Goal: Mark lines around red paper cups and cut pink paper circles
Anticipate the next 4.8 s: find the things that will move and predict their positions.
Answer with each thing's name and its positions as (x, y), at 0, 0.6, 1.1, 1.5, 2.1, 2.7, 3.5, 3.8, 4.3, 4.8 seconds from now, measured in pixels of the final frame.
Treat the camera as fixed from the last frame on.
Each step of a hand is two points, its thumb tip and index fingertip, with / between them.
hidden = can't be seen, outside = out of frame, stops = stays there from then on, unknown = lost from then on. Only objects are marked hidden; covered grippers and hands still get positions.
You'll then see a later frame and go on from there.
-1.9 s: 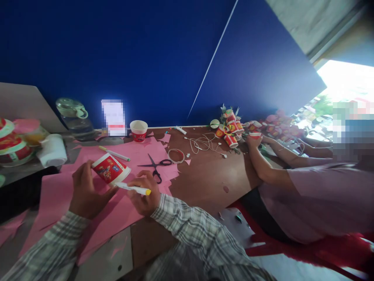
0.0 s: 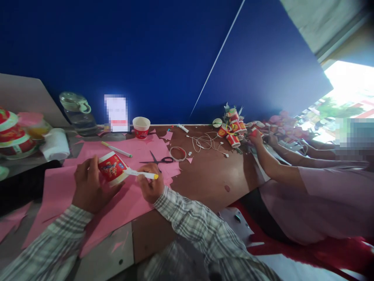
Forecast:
red paper cup: (113, 169) (114, 167) (115, 166) (116, 167) (121, 168) stops
white marker with yellow end: (141, 174) (145, 169) (145, 170) (147, 167) (149, 164) (149, 165) (151, 160) stops
left hand: (124, 183)/(97, 155) (123, 183)/(97, 155) (123, 184)/(99, 155) (124, 184)/(103, 155) (125, 186)/(107, 154) (126, 188)/(114, 155) stops
right hand: (141, 175)/(137, 173) (144, 170)/(140, 168) (145, 168)/(139, 169) (147, 166)/(141, 167) (148, 164)/(143, 163) (149, 164)/(144, 166) (152, 159)/(148, 162) (152, 158)/(148, 164) (150, 158)/(146, 161) (151, 157)/(147, 159)

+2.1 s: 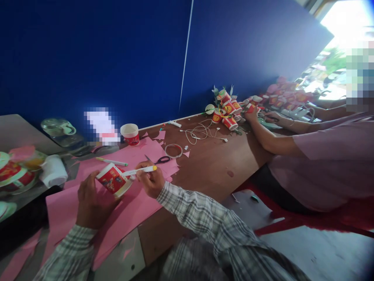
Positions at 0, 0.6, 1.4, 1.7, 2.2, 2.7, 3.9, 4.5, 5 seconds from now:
left hand: (123, 197)/(97, 171) (125, 198)/(104, 170) stops
right hand: (138, 171)/(135, 170) (140, 170)/(136, 173) (143, 164)/(140, 169) (143, 163)/(140, 170) (141, 164)/(138, 168) (141, 163)/(139, 166) (143, 164)/(142, 169) stops

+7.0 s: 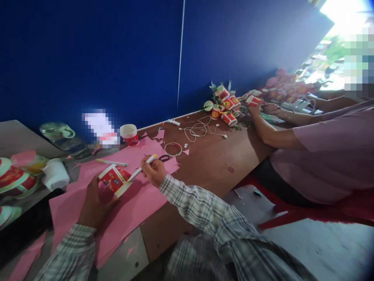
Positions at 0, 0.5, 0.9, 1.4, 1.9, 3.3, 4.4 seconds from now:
white marker with yellow end: (142, 168) (143, 168) (142, 168) (143, 166) (142, 169) (139, 173) (137, 176)
left hand: (121, 198)/(104, 172) (121, 197)/(103, 171) (120, 197)/(103, 172) (121, 197)/(104, 172) (122, 197)/(103, 172) (122, 198)/(104, 172) (121, 200)/(94, 173)
right hand: (142, 164)/(143, 169) (143, 162)/(143, 167) (143, 162)/(143, 167) (143, 163)/(143, 168) (142, 164)/(142, 168) (137, 169)/(138, 174) (135, 172)/(135, 176)

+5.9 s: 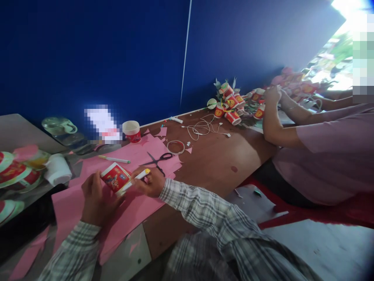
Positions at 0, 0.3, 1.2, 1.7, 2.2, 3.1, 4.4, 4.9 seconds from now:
white marker with yellow end: (136, 180) (135, 183) (134, 178) (138, 173) (137, 176) (137, 179) (138, 177) (142, 167)
right hand: (134, 179)/(131, 179) (132, 183)/(130, 182) (133, 179)/(129, 176) (136, 174)/(132, 172) (136, 175)/(132, 174) (136, 177)/(133, 177) (138, 173)/(135, 175) (141, 167)/(139, 171)

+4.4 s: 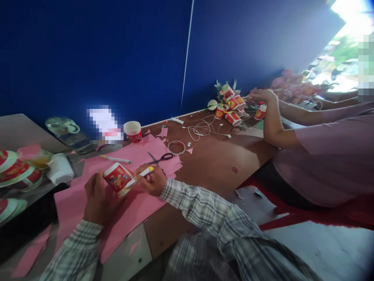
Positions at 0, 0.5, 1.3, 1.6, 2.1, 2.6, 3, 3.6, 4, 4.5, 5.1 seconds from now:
white marker with yellow end: (139, 176) (144, 167) (142, 172) (142, 172) (141, 170) (139, 174) (139, 172) (136, 177) (137, 176) (137, 176) (139, 174)

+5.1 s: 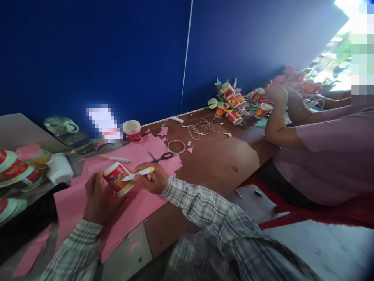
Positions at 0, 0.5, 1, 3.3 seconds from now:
white marker with yellow end: (138, 174) (139, 173) (141, 172) (135, 184)
right hand: (136, 176)/(133, 175) (137, 174)/(135, 173) (140, 170)/(138, 171) (134, 186)/(123, 184)

